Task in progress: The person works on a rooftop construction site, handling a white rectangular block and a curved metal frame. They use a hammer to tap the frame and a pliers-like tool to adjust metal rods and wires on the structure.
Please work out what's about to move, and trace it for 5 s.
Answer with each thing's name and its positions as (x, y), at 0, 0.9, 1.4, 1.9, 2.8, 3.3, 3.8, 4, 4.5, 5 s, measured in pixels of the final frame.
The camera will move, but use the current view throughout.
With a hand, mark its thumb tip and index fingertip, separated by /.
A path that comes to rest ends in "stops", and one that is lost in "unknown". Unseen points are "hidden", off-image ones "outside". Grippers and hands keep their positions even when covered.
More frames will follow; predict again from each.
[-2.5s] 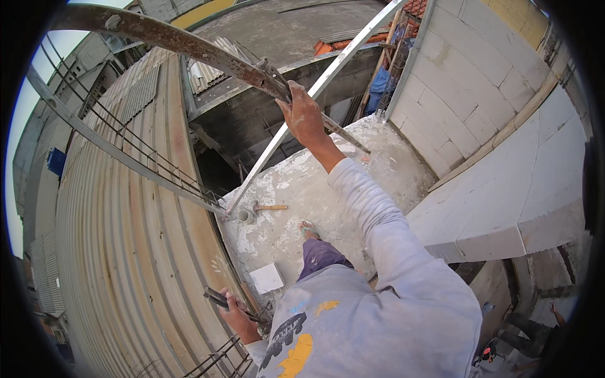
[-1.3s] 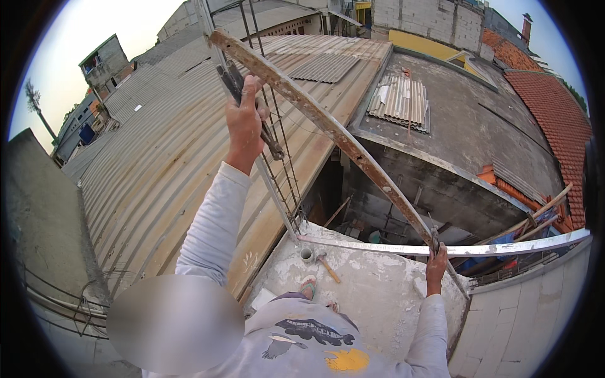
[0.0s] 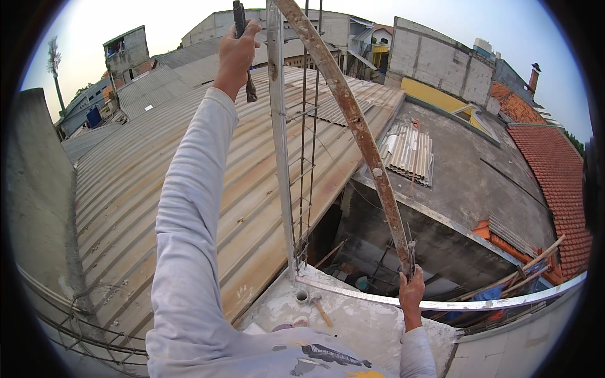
long rusty metal bar: (364, 140) (418, 134) (431, 125) (417, 133) (413, 138) (418, 178) (400, 194) (401, 196) (384, 169) (386, 151)
dark steel pincers: (245, 57) (266, 32) (264, 29) (265, 24) (269, 23) (260, 54) (292, 121) (309, 160) (377, 231) (385, 216)
rusty long-handled pincers: (411, 259) (435, 260) (441, 258) (432, 261) (430, 266) (428, 271) (424, 270) stops
left hand: (256, 22)/(260, 26) outside outside outside outside outside unknown
right hand: (403, 274)/(415, 265) (420, 278)/(434, 272) (423, 276)/(437, 270) (417, 281)/(431, 274) stops

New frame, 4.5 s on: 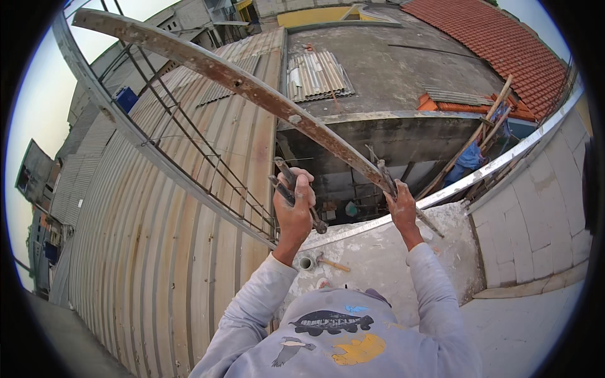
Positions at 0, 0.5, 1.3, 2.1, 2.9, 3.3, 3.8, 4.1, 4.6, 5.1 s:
long rusty metal bar: (284, 111) (276, 93) (291, 147) (295, 151) (355, 109) (353, 127) (355, 137) (333, 139) (310, 104) (309, 105)
dark steel pincers: (299, 198) (317, 159) (308, 191) (338, 235) (340, 285) (333, 288) (323, 292) stops
rusty long-handled pincers: (387, 179) (387, 175) (364, 179) (369, 180) (392, 172) (385, 166) (390, 171) (374, 165) (378, 162) (378, 162)
left hand: (299, 176)/(304, 177) (322, 160)/(320, 153) (335, 172)/(327, 161) (360, 218)/(354, 210) (327, 284)/(328, 286) (332, 272)/(322, 277) (276, 316)/(273, 313) (274, 364)/(271, 360) outside unknown
right hand: (386, 193)/(394, 180) (387, 193)/(396, 180) (371, 195)/(381, 182) (374, 197)/(384, 182) (383, 187)/(395, 172) (379, 185)/(389, 170) (380, 189)/(393, 174) (371, 186)/(383, 170) (373, 175)/(386, 159) (372, 176)/(385, 161)

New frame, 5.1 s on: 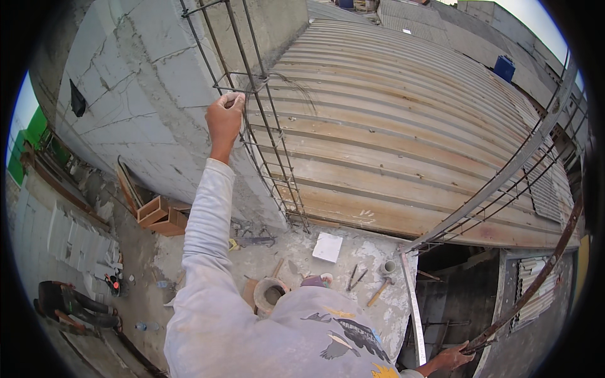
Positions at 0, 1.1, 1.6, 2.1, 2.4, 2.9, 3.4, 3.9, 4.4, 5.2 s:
long rusty metal bar: (537, 283) (538, 282) (537, 283) (538, 282) (536, 281) (544, 261) (546, 257) (538, 244) (545, 241) (477, 193)
rusty long-handled pincers: (477, 347) (478, 347) (477, 346) (480, 345) (478, 346) (478, 343) (477, 344) (477, 331) (482, 331) (269, 104)
left hand: (241, 95)/(239, 96) (234, 97)/(235, 100) (225, 99)/(227, 99) (225, 88)/(228, 90) (222, 101)/(224, 102) (228, 103)/(228, 97) (232, 105)/(233, 99) (233, 105)/(234, 99) (240, 104)/(243, 101) (247, 111)/(251, 109)
right hand: (470, 341)/(475, 354) (470, 341)/(475, 353) (470, 341)/(475, 353) (471, 340)/(477, 353) (469, 341)/(474, 353) (464, 342)/(471, 352) (462, 343)/(470, 352) (462, 335)/(470, 344) (476, 317)/(478, 320) (252, 123)/(256, 125)

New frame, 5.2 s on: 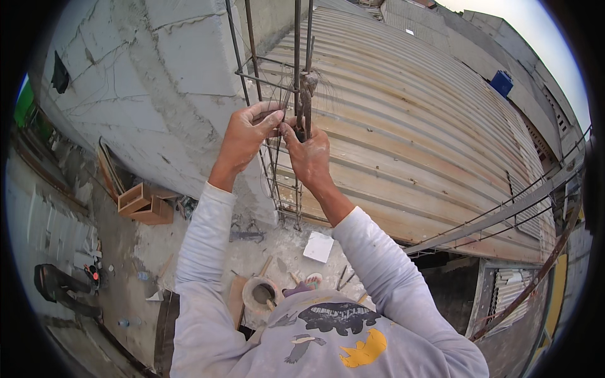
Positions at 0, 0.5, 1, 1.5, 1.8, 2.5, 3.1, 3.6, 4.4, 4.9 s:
rusty long-handled pincers: (305, 106) (317, 107) (312, 111) (424, 246) (456, 319) (405, 348) (385, 344) (342, 332) (347, 319) (347, 319)
thin piece of tie wire: (284, 99) (287, 102) (287, 102) (378, 183) (449, 291) (428, 345) (421, 322) (409, 308) (442, 310) (446, 284)
left hand: (280, 112)/(282, 107) (285, 116)/(290, 118) (283, 112)/(288, 118) (263, 98)/(264, 100) (265, 93)/(259, 89) (322, 163)/(301, 143) (420, 307)/(418, 305) (413, 290)/(410, 287) (469, 273)/(465, 276) (461, 254)/(458, 259)
right hand: (283, 126)/(286, 128) (293, 126)/(291, 132) (296, 129)/(293, 135) (406, 249)/(400, 251) (454, 316)/(448, 320) (426, 364)/(427, 362) (401, 360)/(401, 356) (355, 337)/(352, 341) (418, 329)/(414, 325) (407, 323)/(406, 318)

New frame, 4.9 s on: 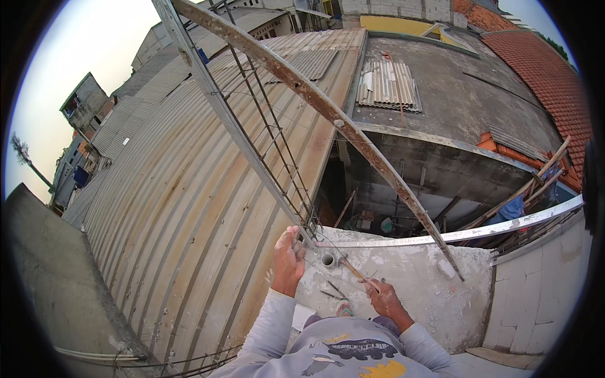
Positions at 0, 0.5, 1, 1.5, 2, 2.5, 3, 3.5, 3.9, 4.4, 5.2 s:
thin piece of tie wire: (326, 241) (337, 262) (358, 250) (385, 274) (382, 273) (374, 275) (356, 276) (320, 276) (332, 281) (337, 292) (341, 291)
left hand: (290, 228)/(297, 228) (278, 225)/(283, 225) (288, 237)/(291, 237) (318, 261)/(319, 261) (326, 273)/(332, 275) (320, 281)/(324, 282) (291, 276)/(295, 280) (255, 263)/(259, 266) (299, 263)/(304, 269) (306, 274)/(316, 274) (318, 286)/(325, 285)
right hand: (367, 285)/(362, 282) (384, 274)/(376, 270) (415, 264)/(410, 267) (415, 257)/(412, 261) (412, 250)/(404, 252) (418, 267)/(408, 269) (394, 273)/(391, 275) (360, 279)/(362, 283) (343, 284)/(344, 284) (347, 291)/(350, 298) (354, 292)/(358, 299)

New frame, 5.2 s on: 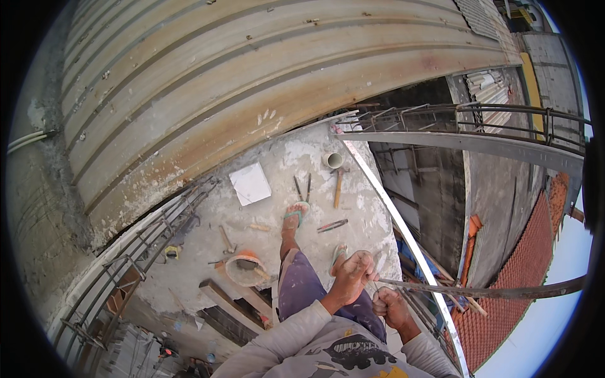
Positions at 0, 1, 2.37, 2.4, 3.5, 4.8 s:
thin piece of tie wire: (375, 284) (403, 277) (424, 270) (424, 270) (425, 278) (417, 281)
left hand: (364, 258)/(369, 263) (403, 239)/(408, 244) (426, 265)/(425, 262) (424, 266)/(423, 263) (415, 279)/(411, 280) (421, 284)/(437, 277)
right hand: (381, 291)/(377, 301) (405, 295)/(393, 290) (418, 287)/(415, 284) (417, 288)/(413, 286) (416, 287)/(416, 286) (415, 281)/(414, 278)

